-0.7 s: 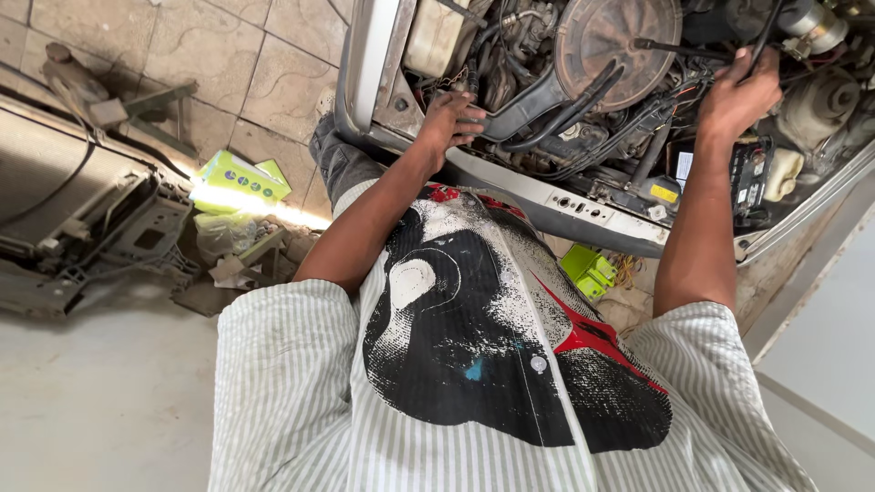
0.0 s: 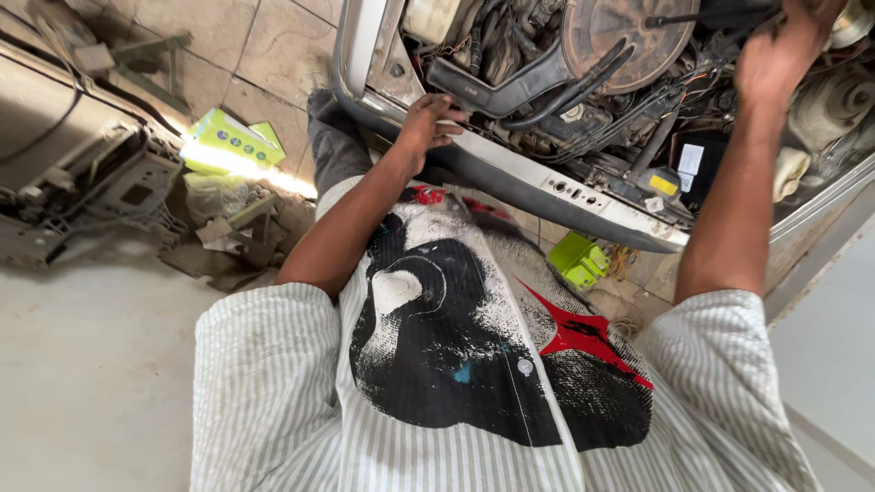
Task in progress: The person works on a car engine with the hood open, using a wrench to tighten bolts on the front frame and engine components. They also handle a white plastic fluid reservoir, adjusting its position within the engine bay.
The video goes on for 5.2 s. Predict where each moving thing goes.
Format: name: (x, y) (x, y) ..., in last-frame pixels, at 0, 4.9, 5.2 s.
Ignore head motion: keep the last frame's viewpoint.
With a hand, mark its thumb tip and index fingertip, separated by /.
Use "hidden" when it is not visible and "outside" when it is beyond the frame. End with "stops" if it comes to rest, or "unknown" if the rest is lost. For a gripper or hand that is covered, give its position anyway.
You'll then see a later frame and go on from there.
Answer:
black T-handle socket wrench: (731, 16) (627, 169) (560, 198)
left hand: (449, 95)/(455, 98) (584, 177)/(617, 169) (538, 214)/(569, 196)
right hand: (776, 23)/outside (633, 193)/(634, 191) (562, 232)/(564, 222)

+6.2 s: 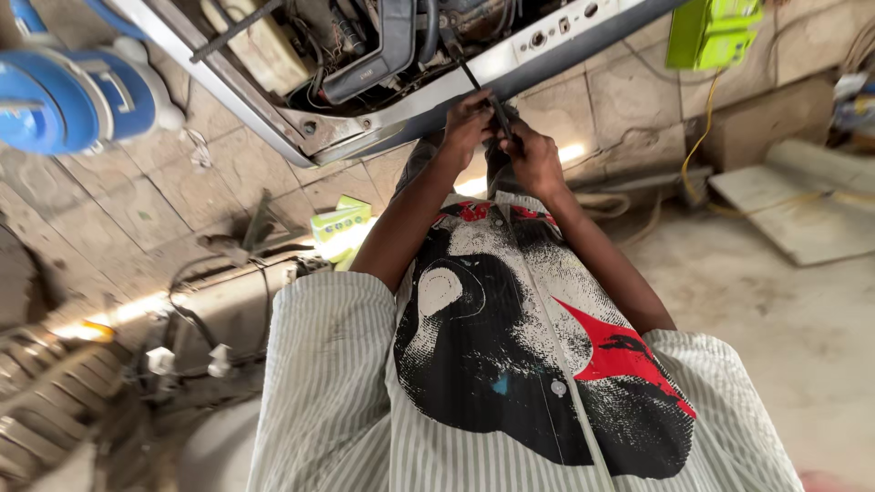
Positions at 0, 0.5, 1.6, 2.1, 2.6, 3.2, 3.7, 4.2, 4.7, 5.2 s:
black T-handle socket wrench: (488, 98) (489, 111) (500, 107) (497, 107) (491, 105) (494, 107) (474, 99) (467, 99) (479, 91) (473, 91)
left hand: (497, 100)/(496, 82) (490, 93)/(493, 76) (498, 94)/(508, 83) (493, 105)/(500, 86) (490, 99)/(495, 87) (489, 100)/(500, 86) (472, 91)/(477, 83) (466, 86)/(472, 77) (470, 72)/(480, 68) (466, 70)/(476, 63)
right hand: (505, 140)/(504, 135) (499, 127)/(517, 111) (525, 128)/(563, 93) (515, 126)/(528, 111) (507, 123)/(534, 105) (507, 118)/(515, 124) (475, 126)/(486, 128) (469, 120)/(479, 125) (497, 134)/(504, 106) (507, 126)/(520, 81)

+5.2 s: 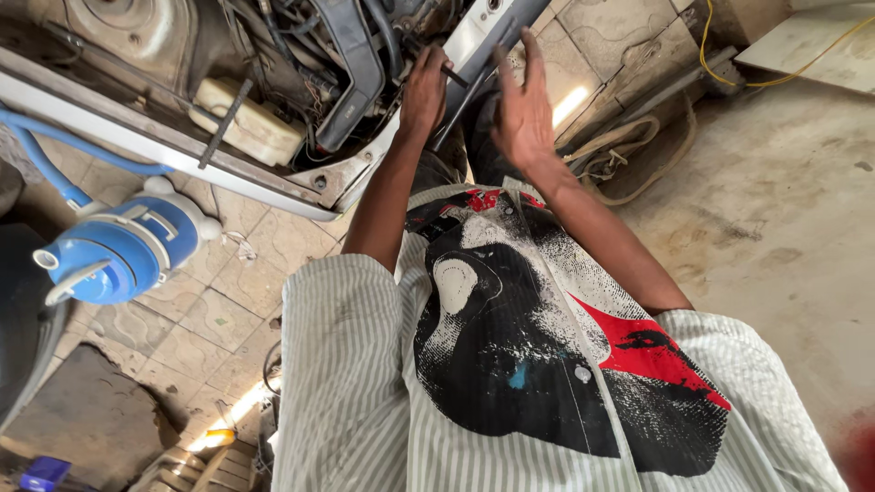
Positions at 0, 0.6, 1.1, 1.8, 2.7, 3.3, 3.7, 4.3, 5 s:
black T-handle socket wrench: (455, 78) (462, 77) (473, 81) (441, 84) (390, 104) (422, 65) (421, 65) (419, 45) (424, 51)
left hand: (441, 63)/(447, 52) (454, 65)/(459, 55) (461, 73)/(468, 60) (431, 62)/(429, 49) (408, 46)/(406, 47) (419, 49)/(414, 25) (409, 49)/(414, 16) (417, 24)/outside (417, 26)/(420, 2)
right hand: (502, 94)/(497, 45) (509, 95)/(515, 27) (484, 97)/(493, 83) (456, 113)/(459, 94) (411, 123)/(399, 107) (447, 93)/(441, 60) (453, 88)/(441, 32) (456, 83)/(419, 22) (451, 74)/(421, 21)

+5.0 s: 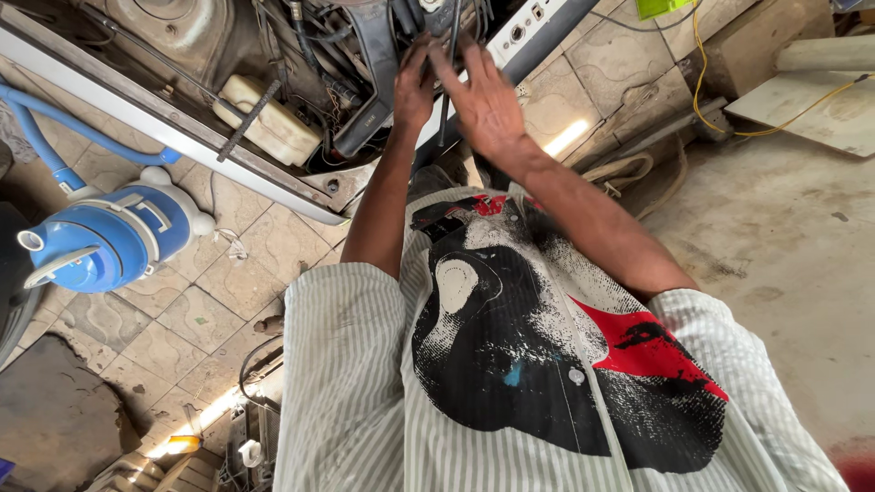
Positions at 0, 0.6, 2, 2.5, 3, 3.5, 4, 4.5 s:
black T-handle socket wrench: (446, 71) (447, 69) (456, 133) (477, 99) (485, 101) (494, 90) (495, 84) (495, 100)
left hand: (440, 47)/(446, 26) (441, 50)/(444, 25) (477, 121)/(470, 108) (485, 107)/(490, 89) (471, 109)/(479, 84) (487, 89)/(489, 76) (485, 78)/(486, 65) (482, 97)/(485, 83)
right hand: (470, 95)/(448, 43) (453, 84)/(456, 25) (466, 153)/(472, 146) (492, 125)/(496, 119) (490, 116)/(496, 106) (517, 113)/(513, 89) (519, 110)/(529, 61) (509, 102)/(533, 84)

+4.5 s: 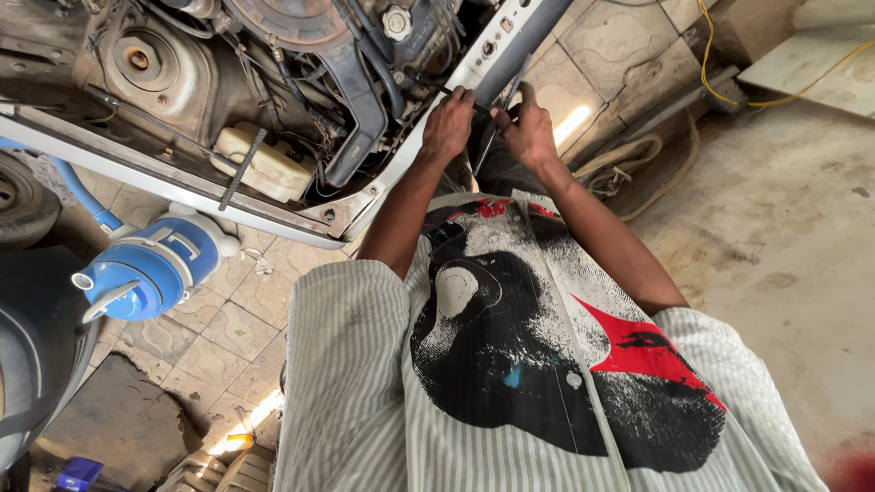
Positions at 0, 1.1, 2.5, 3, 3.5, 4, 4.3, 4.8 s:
black T-handle socket wrench: (481, 108) (476, 57) (479, 41) (479, 35) (478, 49) (482, 54) (496, 76) (524, 74)
left hand: (469, 106)/(471, 92) (457, 49)/(468, 27) (470, 40)/(472, 23) (465, 33)/(468, 18) (468, 43)/(472, 29) (473, 51)/(475, 36) (470, 77)/(483, 55) (501, 66)/(523, 48)
right hand: (495, 111)/(518, 88) (492, 82)/(496, 62) (513, 72)/(503, 18) (522, 63)/outside (514, 54)/(551, 0) (497, 63)/(521, 45) (531, 122)/(532, 46) (536, 113)/(543, 86)

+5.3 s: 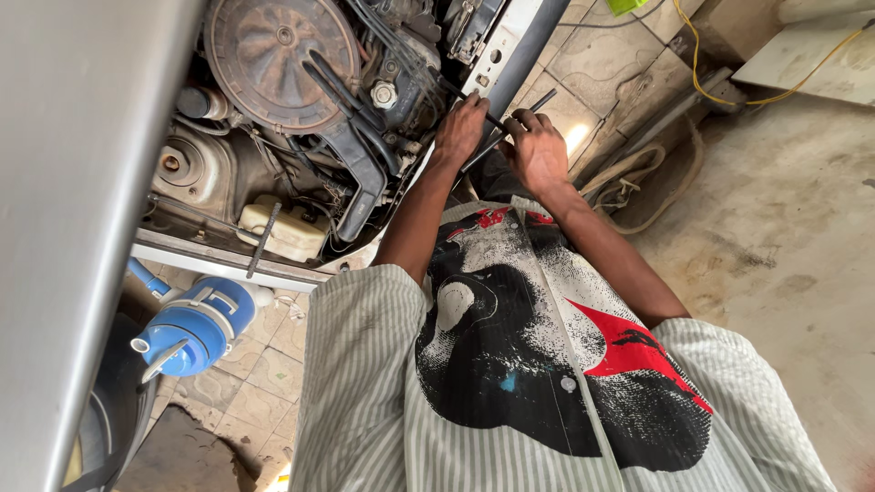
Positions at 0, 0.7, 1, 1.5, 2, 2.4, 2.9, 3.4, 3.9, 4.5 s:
black T-handle socket wrench: (492, 120) (488, 115) (484, 110) (485, 114) (482, 108) (483, 110) (484, 107) (532, 126) (446, 227) (466, 199)
left hand: (476, 109)/(488, 94) (481, 108)/(485, 98) (479, 102)/(483, 91) (478, 107)/(481, 92) (473, 95)/(477, 89) (482, 95)/(480, 91) (478, 98)/(480, 85) (533, 140)/(521, 141) (486, 201)/(479, 206) (481, 184)/(484, 170)
right hand: (504, 146)/(508, 125) (517, 137)/(532, 90) (491, 123)/(509, 104) (492, 128)/(501, 107) (489, 130)/(504, 92) (506, 114)/(533, 87) (495, 99)/(497, 124) (609, 166)/(612, 175) (615, 203)/(605, 197) (635, 92)/(632, 81)

